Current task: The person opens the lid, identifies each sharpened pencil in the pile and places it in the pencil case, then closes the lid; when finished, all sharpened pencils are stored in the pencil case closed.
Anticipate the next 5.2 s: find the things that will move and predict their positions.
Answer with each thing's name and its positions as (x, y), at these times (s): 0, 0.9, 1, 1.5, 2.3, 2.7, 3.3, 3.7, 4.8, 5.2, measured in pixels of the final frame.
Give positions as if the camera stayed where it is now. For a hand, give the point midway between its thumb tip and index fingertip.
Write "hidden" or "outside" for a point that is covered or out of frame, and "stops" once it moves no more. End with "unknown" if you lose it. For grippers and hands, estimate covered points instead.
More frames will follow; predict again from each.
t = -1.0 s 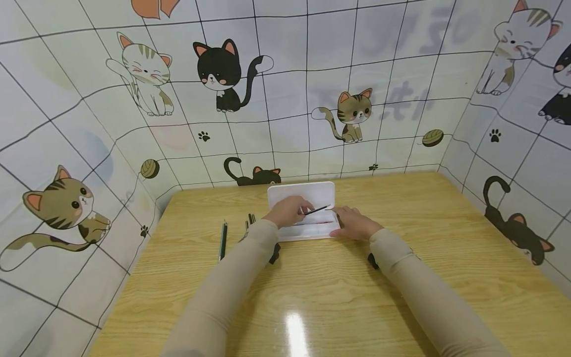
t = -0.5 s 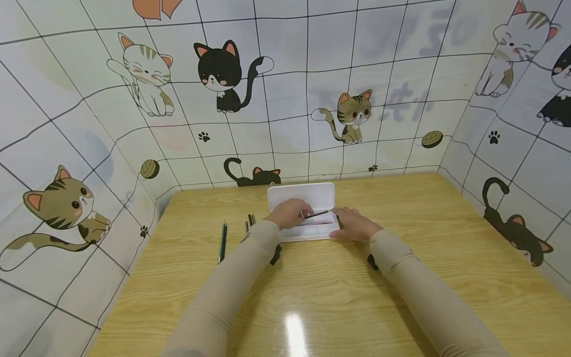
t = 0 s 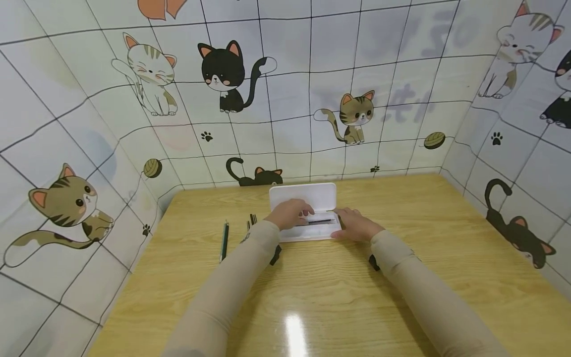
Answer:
left hand: (313, 219) (267, 207) (257, 206) (238, 210) (234, 215) (238, 216) (238, 225) (238, 233) stops

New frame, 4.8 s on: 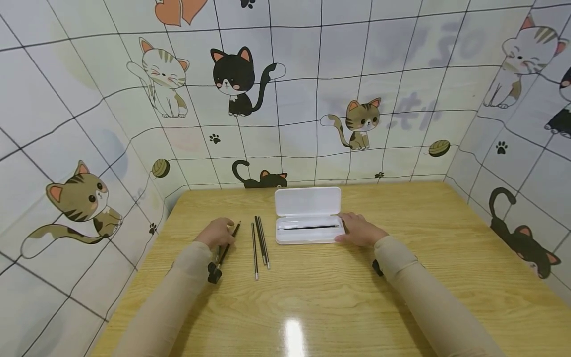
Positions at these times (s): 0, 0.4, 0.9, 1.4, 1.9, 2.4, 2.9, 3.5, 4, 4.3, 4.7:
dark sharpened pencil: (228, 244) (230, 240) (232, 238) (235, 234) (241, 226) (248, 218) (255, 212) (264, 205) (270, 204) (273, 203) (280, 203)
left hand: (238, 232) (240, 231) (241, 228) (245, 223) (250, 216) (256, 208) (263, 201) (272, 194) (276, 191) (279, 190) (286, 190)

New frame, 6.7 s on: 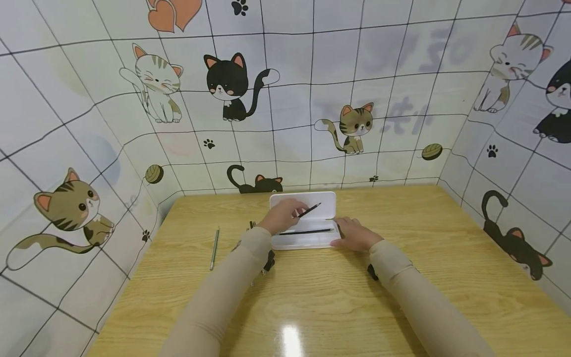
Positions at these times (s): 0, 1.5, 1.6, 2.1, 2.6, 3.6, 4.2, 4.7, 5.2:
dark sharpened pencil: (301, 215) (303, 229) stops
left hand: (307, 215) (297, 217) (295, 216) (274, 214) (238, 210) (222, 236) (222, 238) (223, 237) (225, 232)

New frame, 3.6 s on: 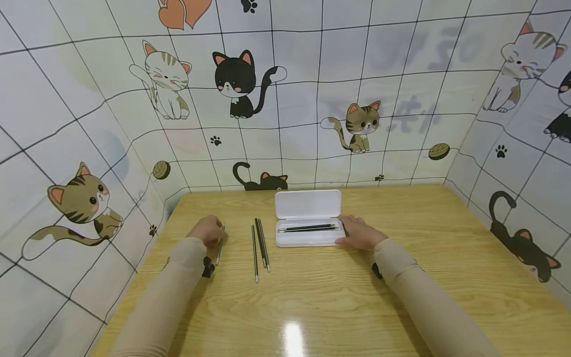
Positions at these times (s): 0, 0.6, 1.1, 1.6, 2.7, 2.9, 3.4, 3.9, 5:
green sharpened pencil: (220, 246) (220, 246) (219, 242) (220, 238) (224, 229) (227, 227) (233, 216) (240, 209) (252, 204)
left hand: (227, 232) (227, 234) (229, 234) (230, 228) (235, 217) (237, 214) (241, 206) (244, 199) (256, 196)

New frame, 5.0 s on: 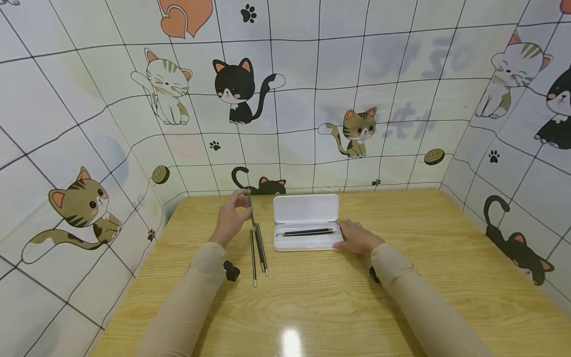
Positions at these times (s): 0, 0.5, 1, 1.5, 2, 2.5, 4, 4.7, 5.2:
green sharpened pencil: (251, 208) (267, 210) (277, 212) (281, 213) (285, 215) (298, 217) (303, 230) stops
left hand: (255, 200) (271, 200) (282, 201) (287, 204) (293, 207) (305, 215) (280, 198) (282, 207) (281, 215)

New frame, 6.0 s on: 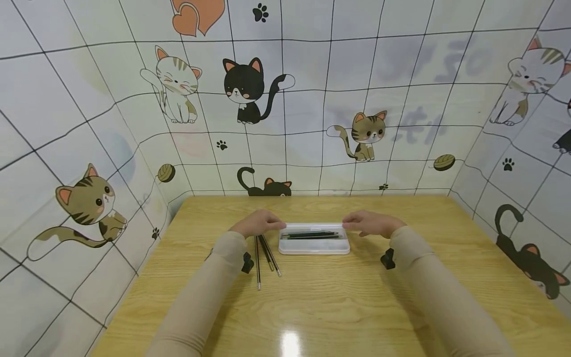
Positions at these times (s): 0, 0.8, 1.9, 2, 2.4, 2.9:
left hand: (289, 227) (290, 230) (291, 235) stops
right hand: (347, 224) (345, 229) (343, 236) stops

